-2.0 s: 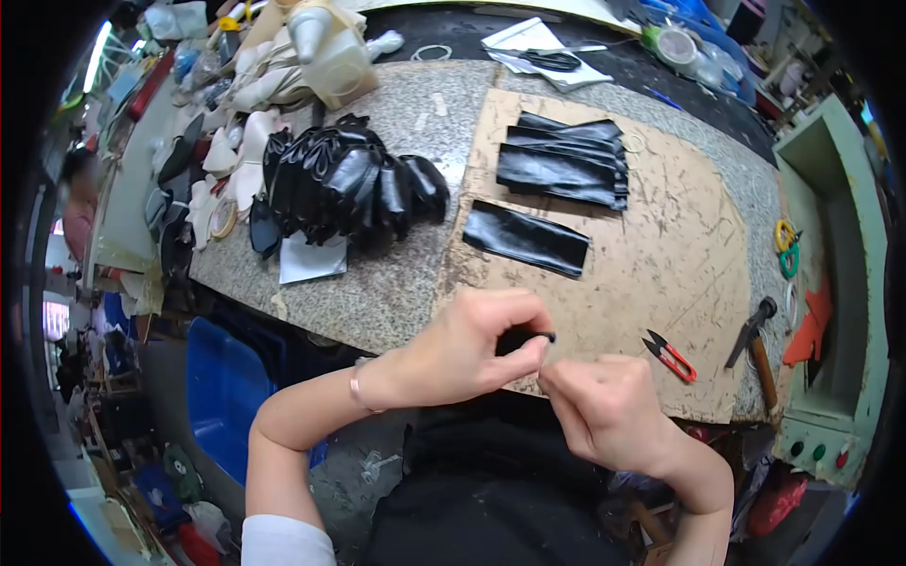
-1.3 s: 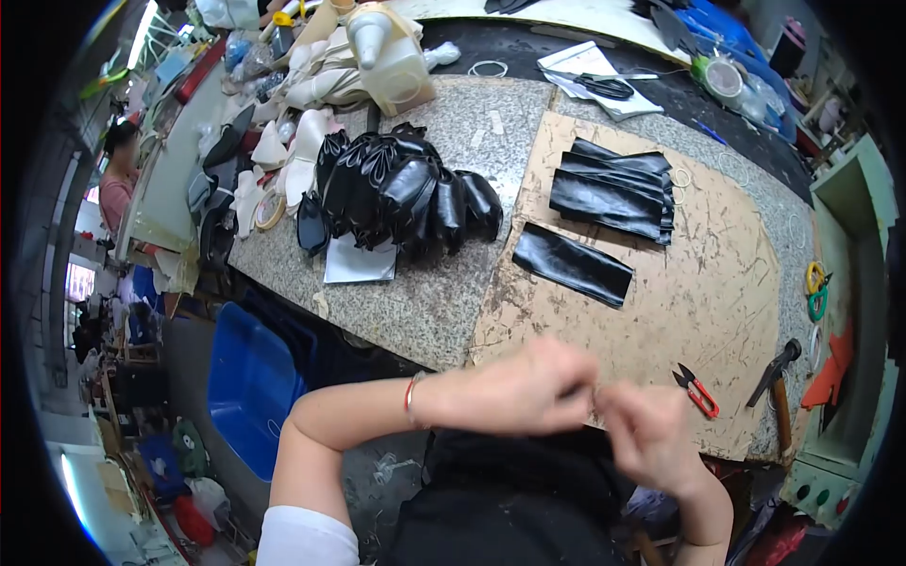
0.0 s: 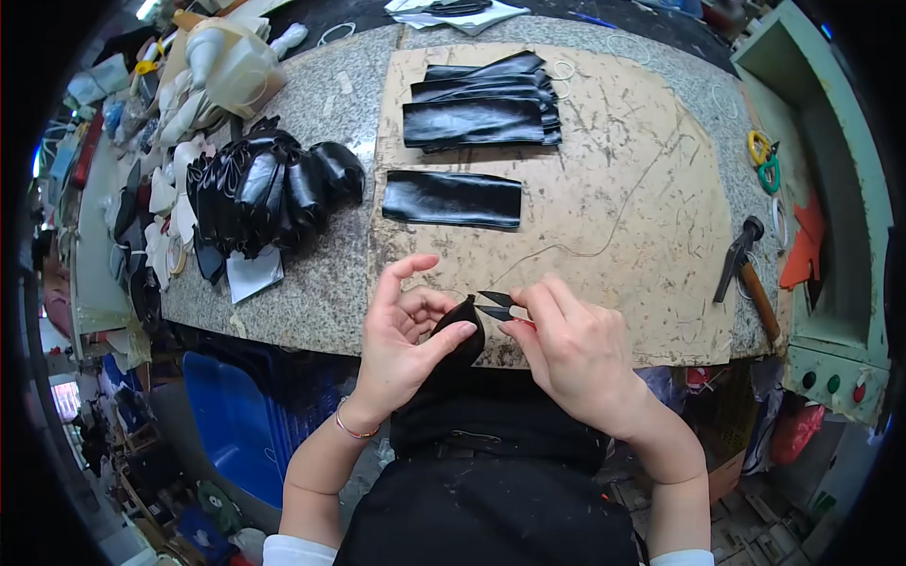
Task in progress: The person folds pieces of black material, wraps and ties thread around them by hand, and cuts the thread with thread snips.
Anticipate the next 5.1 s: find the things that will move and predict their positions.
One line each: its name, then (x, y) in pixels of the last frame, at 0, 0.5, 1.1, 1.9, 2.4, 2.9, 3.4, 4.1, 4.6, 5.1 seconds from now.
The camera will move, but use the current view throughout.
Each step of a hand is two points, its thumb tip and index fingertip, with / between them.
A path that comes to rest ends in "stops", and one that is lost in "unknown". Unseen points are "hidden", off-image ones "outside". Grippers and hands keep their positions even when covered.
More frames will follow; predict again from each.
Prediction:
black leather strip: (452, 200) (452, 200) (452, 200) (452, 200) (452, 200) (449, 190) (394, 286) stops
red thread snips: (515, 313) (508, 310) (612, 295) (694, 281) stops
length of thin thread: (612, 233) (612, 233) (612, 233) (577, 265) (541, 272) (585, 247) (575, 258) stops
left hand: (468, 329)/(433, 259) (472, 332)/(445, 264) (189, 145)/(180, 136) (455, 291)/(455, 282) (386, 335)/(375, 323) (448, 233)/(457, 217) (418, 320)/(431, 297) (447, 314)/(443, 301) (446, 306)/(446, 291) (444, 294)/(441, 282)
right hand: (510, 328)/(528, 313) (506, 324)/(516, 310) (647, 276)/(653, 246) (485, 310)/(486, 287) (467, 364)/(457, 311) (496, 276)/(487, 250) (470, 299)/(464, 288) (467, 312)/(471, 300) (467, 301)/(470, 294) (467, 287)/(473, 279)

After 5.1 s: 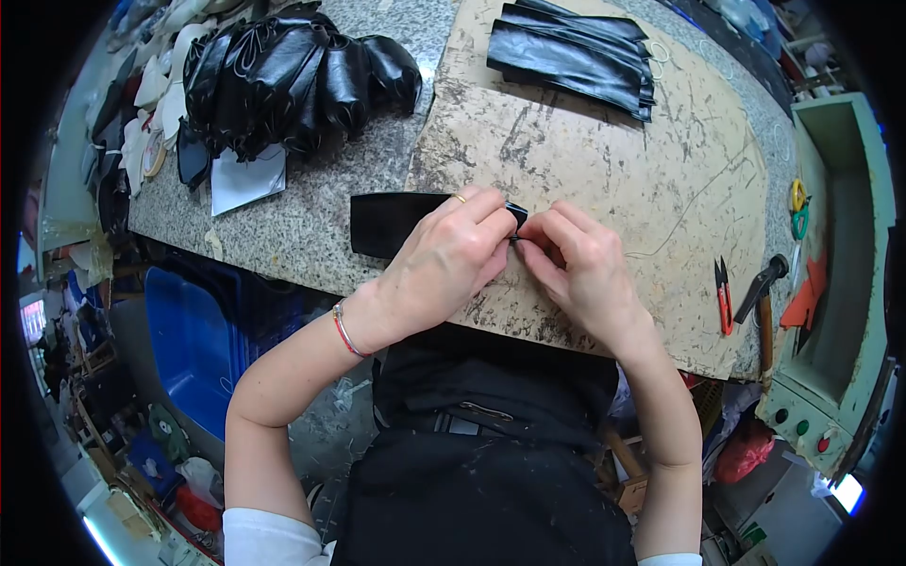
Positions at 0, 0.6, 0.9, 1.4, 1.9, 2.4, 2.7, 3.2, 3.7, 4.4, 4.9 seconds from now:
black leather strip: (428, 221) (413, 220) (400, 219) (399, 202) (510, 280) (508, 259) (494, 297) (500, 300) (539, 248) (500, 293) (498, 296)
red thread snips: (723, 296) (723, 296) (723, 296) (723, 296) (723, 296) (723, 296) (723, 296) (723, 296) (723, 296) (709, 284) (561, 253)
length of thin thread: (655, 252) (657, 248) (657, 245) (670, 235) (731, 234) (757, 257) (607, 298) (605, 342) (725, 269) (705, 211) (705, 211)
left hand: (498, 247)/(502, 233) (503, 226)/(508, 213) (504, 216)/(508, 200) (506, 220)/(517, 205) (571, 319)/(569, 307) (581, 315)/(576, 306) (577, 332)/(580, 314) (608, 371)/(609, 347) (593, 256)/(584, 243) (561, 254)/(555, 199) (534, 270)/(515, 184)
right hand: (528, 245)/(538, 238) (529, 229)/(540, 223) (527, 219)/(537, 214) (537, 223)/(543, 210) (605, 250)/(606, 252) (602, 347)/(592, 341) (600, 332)/(599, 323) (607, 340)/(614, 342) (633, 347)/(624, 359) (715, 280)/(718, 270) (566, 270)/(583, 249)

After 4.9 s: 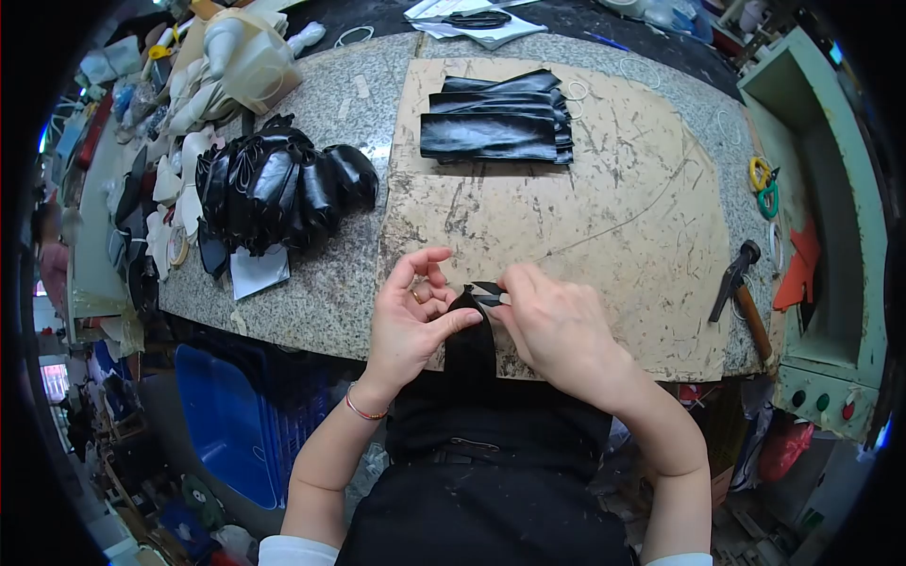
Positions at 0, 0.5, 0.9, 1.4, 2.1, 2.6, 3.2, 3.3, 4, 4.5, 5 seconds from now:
black leather strip: (469, 344) (447, 318) (412, 260) (422, 258) (418, 254) (404, 257) (393, 254) (392, 254) (446, 247) (434, 259) (417, 325)
red thread snips: (503, 299) (630, 287) stops
length of thin thread: (623, 224) (623, 224) (623, 224) (623, 224) (605, 231) (609, 231) (609, 228) (609, 229) (613, 226) (618, 226) (639, 242)
left hand: (476, 316)/(450, 252) (396, 277)/(383, 234) (431, 298)/(437, 288) (455, 299)/(459, 286) (462, 288)/(466, 277) (461, 277)/(464, 267) (462, 257)/(461, 246) (460, 258)/(462, 247) (462, 250)/(464, 234) (462, 260)/(465, 257) (470, 269)/(475, 266)
right hand: (500, 312)/(511, 292) (535, 317)/(544, 287) (434, 257)/(442, 255) (480, 247)/(480, 235) (483, 289)/(490, 284) (486, 272)/(492, 267) (483, 257)/(490, 249) (485, 257)/(490, 251) (483, 250)/(492, 240) (491, 269)/(496, 253) (495, 352)/(508, 344)

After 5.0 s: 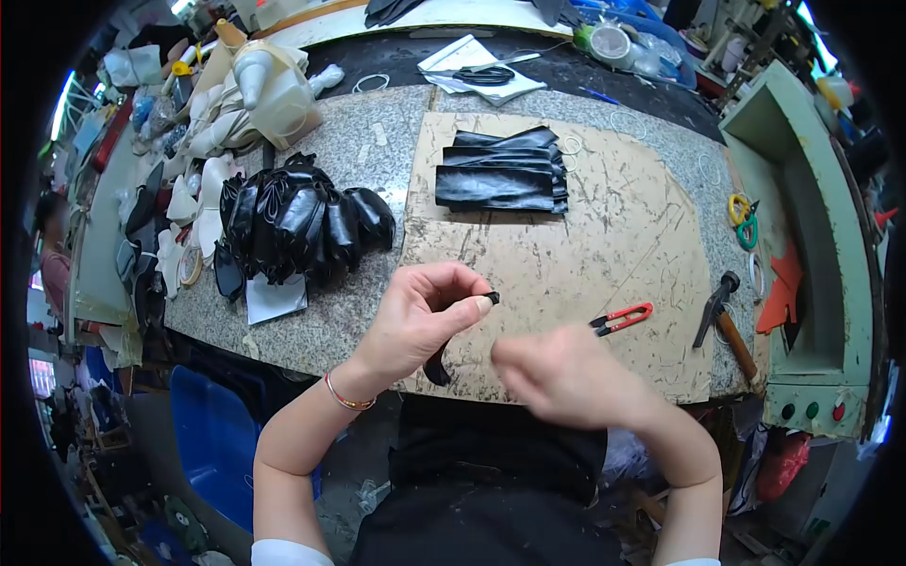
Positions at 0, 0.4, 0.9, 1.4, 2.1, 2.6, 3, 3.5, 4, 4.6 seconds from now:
black leather strip: (439, 347) (466, 359) (466, 314) (449, 318) (469, 325) (491, 339) (515, 356) (477, 361) (467, 354) (383, 342)
red thread snips: (621, 318) (621, 318) (621, 318) (621, 318) (621, 318) (621, 318) (621, 318) (574, 344) (533, 330) (630, 316)
length of thin thread: (623, 276) (539, 312) (506, 331) (495, 338) (513, 338) (629, 276) (563, 316) (602, 267) stops
left hand: (485, 300)/(488, 298) (504, 320)/(515, 317) (500, 314)/(495, 305) (487, 334)/(486, 326) (499, 329)/(497, 313) (525, 341)/(521, 330) (532, 304)/(539, 312) (479, 338)/(459, 285) (483, 355)/(453, 291) (396, 308)/(391, 276)
right hand: (505, 371)/(515, 364) (559, 307)/(573, 328) (519, 364)/(518, 363) (507, 357)/(513, 356) (523, 361)/(535, 368) (552, 362)/(549, 386) (576, 362)/(577, 367) (583, 346)/(584, 336) (529, 346)/(543, 335) (629, 317)/(632, 308)

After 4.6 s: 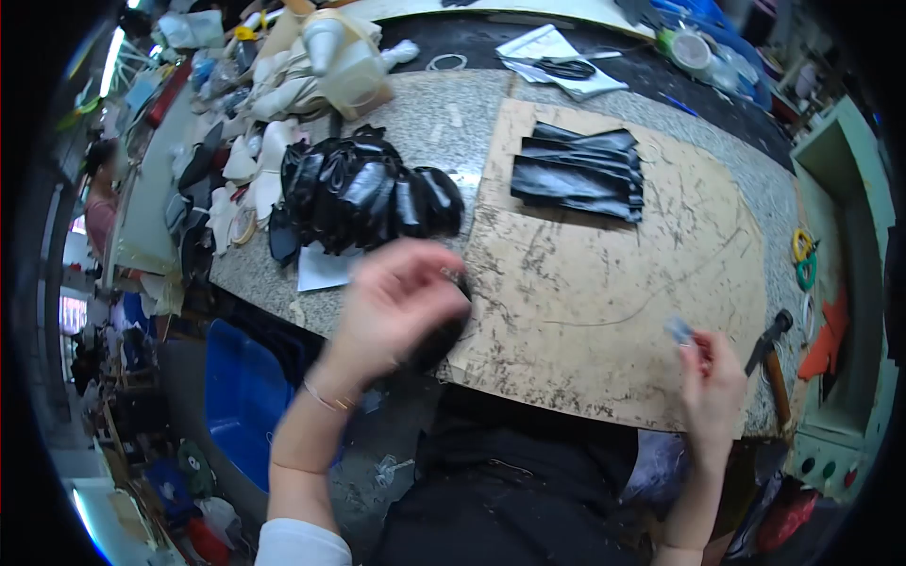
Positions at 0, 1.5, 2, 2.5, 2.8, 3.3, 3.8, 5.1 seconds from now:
black leather strip: (571, 187) (500, 285) (494, 293) (493, 289) (488, 293) (486, 290) (476, 284) (478, 282)
red thread snips: (689, 342) (719, 341) stops
length of thin thread: (640, 308) (640, 308) (666, 285) (661, 288) (661, 286) (663, 285) (669, 280) (684, 279)
left hand: (461, 300)/(460, 265) (511, 317)/(531, 308) (517, 332)/(527, 325) (533, 330)/(536, 319) (537, 322)/(538, 312) (538, 309)/(540, 299) (542, 297)/(542, 286) (551, 302)/(564, 290)
right hand: (688, 343)/(692, 334) (563, 317)/(557, 297) (578, 339)/(578, 327) (552, 333)/(556, 326) (554, 326)/(560, 321) (558, 313)/(565, 309) (561, 300)/(568, 294) (577, 306)/(584, 295)

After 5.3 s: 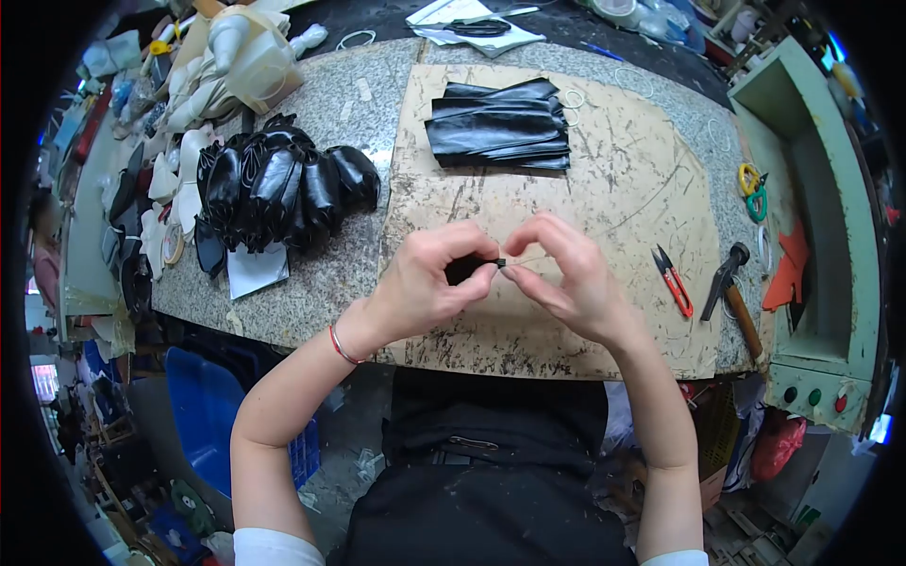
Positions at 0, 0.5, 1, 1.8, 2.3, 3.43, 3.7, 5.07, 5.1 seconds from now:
black leather strip: (464, 267) (479, 306) (418, 293) (483, 290) (483, 335) (513, 301) (511, 332) (476, 306) (469, 303)
length of thin thread: (623, 224) (513, 293) (512, 262) (540, 305) (526, 333) (630, 258) (563, 285) (620, 249) (620, 249)
left hand: (488, 268)/(494, 257) (497, 316)/(494, 311) (463, 245)/(473, 235) (516, 288)/(514, 281) (505, 340)/(506, 329) (524, 301)/(515, 293) (535, 265)/(540, 274) (446, 274)/(409, 225) (442, 268)/(401, 220)
right hand: (515, 267)/(516, 250) (517, 277)/(514, 276) (551, 290)/(557, 307) (558, 319)/(556, 329) (525, 329)/(523, 325) (560, 343)/(547, 356) (569, 318)/(560, 332) (537, 319)/(539, 297) (520, 317)/(519, 300)

